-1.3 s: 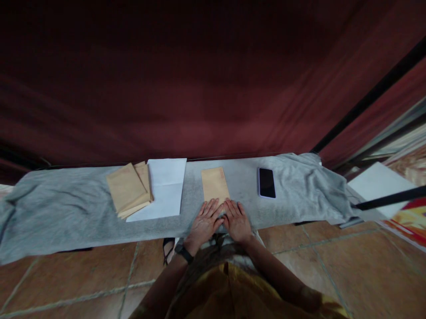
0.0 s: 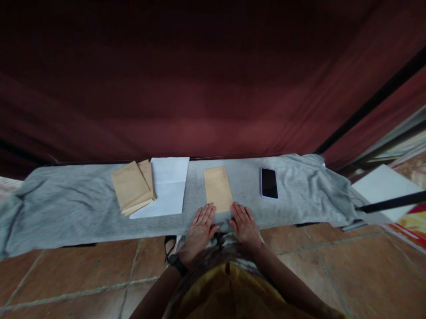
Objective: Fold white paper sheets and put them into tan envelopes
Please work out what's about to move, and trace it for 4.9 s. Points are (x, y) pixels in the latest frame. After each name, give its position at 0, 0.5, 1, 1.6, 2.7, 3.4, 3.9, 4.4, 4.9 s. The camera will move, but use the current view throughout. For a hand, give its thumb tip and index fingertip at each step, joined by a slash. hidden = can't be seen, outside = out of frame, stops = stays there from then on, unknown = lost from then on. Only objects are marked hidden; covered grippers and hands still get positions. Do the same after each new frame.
left hand: (217, 226)/(217, 209) (230, 224)/(229, 209) (221, 223)/(223, 207) (216, 221)/(215, 207) (219, 205)/(215, 192) stops
right hand: (232, 221)/(231, 208) (233, 220)/(231, 208) (228, 220)/(225, 208) (227, 219)/(227, 205) (227, 218)/(226, 205) (220, 199)/(218, 189) (217, 189)/(218, 179) (217, 191)/(219, 181) (222, 212)/(221, 198)

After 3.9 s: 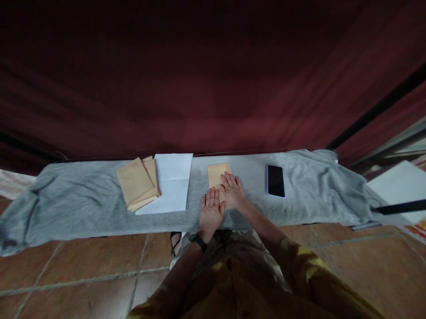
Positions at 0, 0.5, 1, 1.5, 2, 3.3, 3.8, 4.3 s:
left hand: (222, 203)/(218, 190) (222, 203)/(218, 190) (221, 204)/(217, 192) (227, 195)/(222, 184) (232, 182)/(229, 172) (224, 220)/(227, 205) (227, 224)/(227, 207) (227, 224)/(227, 207)
right hand: (221, 187)/(221, 176) (221, 188)/(223, 178) (226, 210)/(225, 196) (227, 213)/(226, 201) (227, 213)/(226, 200) (229, 213)/(226, 200) (234, 216)/(232, 202) (229, 223)/(227, 208)

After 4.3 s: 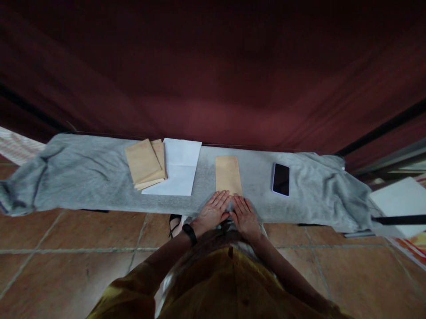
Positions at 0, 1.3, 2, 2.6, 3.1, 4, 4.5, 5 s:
left hand: (230, 214)/(231, 198) (230, 214)/(233, 200) (230, 205)/(232, 194) (241, 179)/(239, 168) (238, 191)/(239, 180) (233, 218)/(231, 199) stops
right hand: (231, 213)/(231, 199) (250, 216)/(244, 203) (236, 209)/(237, 194) (236, 207)/(236, 193) (236, 207)/(235, 195) (239, 207)/(237, 196) (237, 212)/(238, 199) (238, 213)/(239, 199)

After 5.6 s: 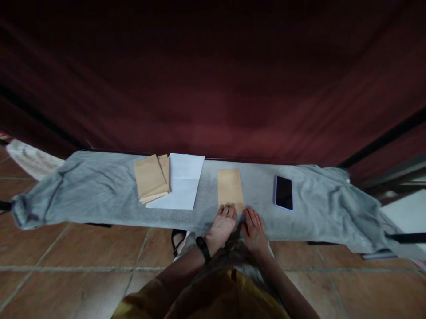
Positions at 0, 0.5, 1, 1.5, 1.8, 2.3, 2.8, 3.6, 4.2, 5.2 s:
tan envelope: (230, 191) (230, 191) (219, 184) (231, 195) stops
left hand: (230, 218)/(236, 211) (233, 214)/(237, 211) (223, 195)/(224, 197) (232, 212)/(230, 214) (229, 209)/(227, 214) (244, 219)/(241, 203) (245, 189)/(242, 178) (239, 213)/(238, 198) (230, 232)/(232, 213) (243, 207)/(239, 192)
right hand: (245, 225)/(244, 210) (246, 219)/(243, 207) (247, 216)/(247, 202) (241, 225)/(238, 210) (235, 228)/(233, 212) (235, 228)/(232, 214) (234, 226)/(232, 212) (232, 226)/(232, 214) (238, 227)/(236, 212) (240, 228)/(237, 215)

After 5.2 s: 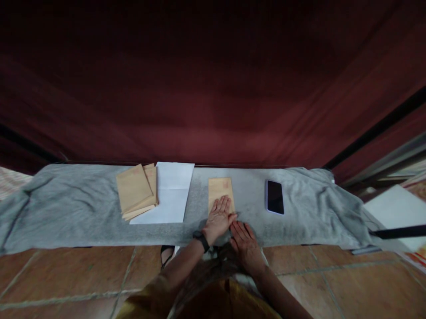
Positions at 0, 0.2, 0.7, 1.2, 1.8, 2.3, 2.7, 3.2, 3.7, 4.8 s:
left hand: (236, 216)/(231, 200) (237, 205)/(232, 190) (237, 198)/(232, 184) (230, 221)/(232, 208) (218, 229)/(216, 213) (226, 241)/(227, 224) (229, 244)/(229, 225) (224, 242)/(229, 224) (227, 246)/(227, 224) (218, 220)/(216, 214)

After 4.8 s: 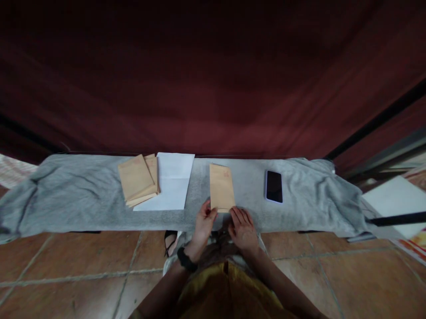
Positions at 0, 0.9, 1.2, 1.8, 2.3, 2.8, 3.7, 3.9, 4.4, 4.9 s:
tan envelope: (222, 188) (231, 189) (226, 191) stops
left hand: (217, 207)/(215, 202) (228, 208)/(220, 198) (217, 206)/(213, 196) (230, 205)/(228, 194) (233, 187)/(230, 176) (234, 182)/(232, 171) (236, 198)/(239, 188) (235, 203)/(237, 192) (233, 223)/(231, 204) (226, 237)/(228, 218)
right hand: (232, 225)/(229, 209) (228, 214)/(223, 207) (233, 220)/(226, 218) (227, 225)/(226, 212) (228, 224)/(226, 209) (228, 224)/(226, 209) (227, 224)/(226, 210) (226, 225)/(226, 212) (229, 225)/(227, 210) (233, 226)/(231, 211)

